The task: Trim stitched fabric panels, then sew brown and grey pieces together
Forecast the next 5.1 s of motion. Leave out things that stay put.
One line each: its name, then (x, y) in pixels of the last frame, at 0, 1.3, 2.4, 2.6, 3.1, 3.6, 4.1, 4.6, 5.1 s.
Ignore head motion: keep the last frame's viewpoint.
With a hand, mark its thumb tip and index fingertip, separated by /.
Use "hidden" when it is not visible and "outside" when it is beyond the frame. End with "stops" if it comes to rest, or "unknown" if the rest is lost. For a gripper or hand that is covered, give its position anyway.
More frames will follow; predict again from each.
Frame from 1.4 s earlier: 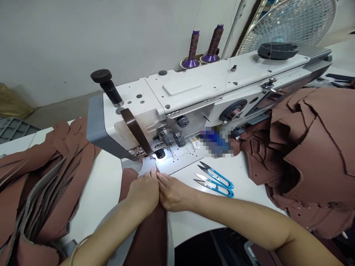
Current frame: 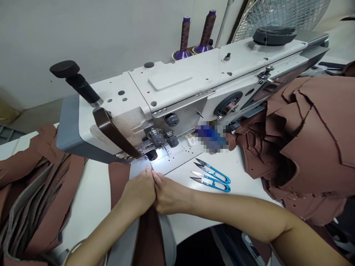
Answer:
stitched brown and grey fabric cover: (143, 229) (141, 225) (139, 225) (140, 223) (137, 221) (138, 219) (134, 215) (132, 207) (129, 203)
left hand: (146, 181)/(148, 168) (145, 182)/(149, 166) (144, 183)/(150, 169) (145, 179)/(150, 167) (139, 183)/(146, 172) (144, 178)/(150, 173) (136, 177)/(145, 170) (143, 173)/(148, 172) (138, 173)/(146, 171)
right hand: (155, 196)/(149, 189) (153, 195)/(150, 189) (153, 192)/(153, 189) (153, 192)/(152, 189) (153, 194)/(152, 189) (153, 192)/(150, 185) (152, 188)/(150, 182) (152, 187)/(148, 178) (154, 192)/(149, 183)

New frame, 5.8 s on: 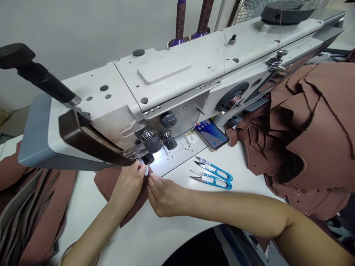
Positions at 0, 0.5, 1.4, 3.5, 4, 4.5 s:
stitched brown and grey fabric cover: (119, 192) (114, 180) (107, 174) hidden hidden hidden
left hand: (139, 172)/(144, 175) (139, 172)/(143, 163) (133, 163)/(137, 165) unknown
right hand: (152, 194)/(147, 186) (148, 190)/(143, 181) (149, 186)/(141, 177) unknown

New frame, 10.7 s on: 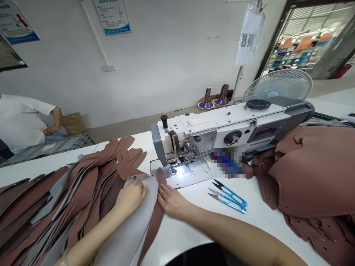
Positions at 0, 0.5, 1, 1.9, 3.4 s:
grey-backed fabric panel with brown edge: (129, 225) (135, 221) (136, 210) (152, 215) (157, 213)
long brown fabric strip: (155, 219) (155, 217) (154, 219) (170, 221) (170, 221)
left hand: (145, 189)/(143, 191) (157, 185)/(158, 178) (156, 175)/(159, 170) (168, 189)/(169, 176) (170, 185)/(172, 174)
right hand: (162, 200)/(157, 193) (161, 200)/(158, 192) (163, 203)/(160, 194) (172, 200)/(169, 192) (173, 197)/(171, 194)

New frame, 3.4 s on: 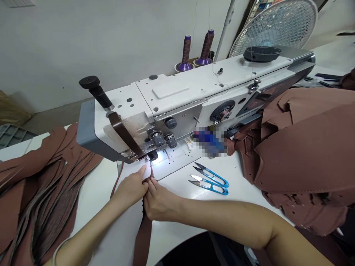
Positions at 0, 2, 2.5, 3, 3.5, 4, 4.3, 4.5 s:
grey-backed fabric panel with brown edge: (126, 225) hidden hidden (130, 194) (123, 213) (124, 220) stops
large rounded brown fabric panel: (308, 148) (299, 160) (264, 131) (298, 135) stops
left hand: (143, 183)/(146, 165) outside/(341, 132) (306, 103)/(292, 98) (143, 209)/(146, 189) (135, 207)/(148, 185) (140, 187)/(149, 173) (141, 183)/(149, 170) (140, 186)/(149, 174)

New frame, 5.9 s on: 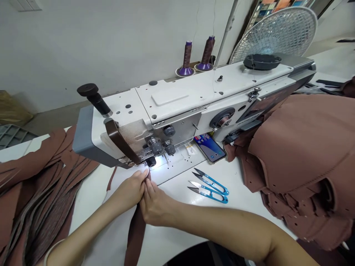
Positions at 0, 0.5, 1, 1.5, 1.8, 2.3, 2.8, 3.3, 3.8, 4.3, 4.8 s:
grey-backed fabric panel with brown edge: (116, 225) (114, 217) (115, 213) (116, 208) (115, 209) (118, 215) (119, 219) (124, 188) (124, 190) (123, 217) (126, 216)
long brown fabric strip: (136, 231) (134, 237) (134, 232) (136, 230) (137, 229) (139, 225) (138, 222) (140, 208) (147, 212) (148, 233) (146, 215)
left hand: (143, 180)/(150, 173) (141, 196)/(149, 187) (144, 185)/(151, 180) (140, 186)/(149, 172) (140, 184)/(149, 173) (142, 176)/(148, 175) (140, 183)/(148, 182) (141, 179)/(144, 169) (135, 195)/(141, 186) (142, 188)/(149, 188) (142, 179)/(149, 179)
right hand: (144, 202)/(141, 192) (141, 217)/(138, 207) (144, 208)/(141, 197) (144, 208)/(141, 199) (144, 202)/(142, 194) (145, 200)/(144, 191) (145, 202)/(143, 193) (143, 198)/(144, 189) (148, 209)/(147, 199) (145, 209)/(143, 195) (145, 201)/(142, 189)

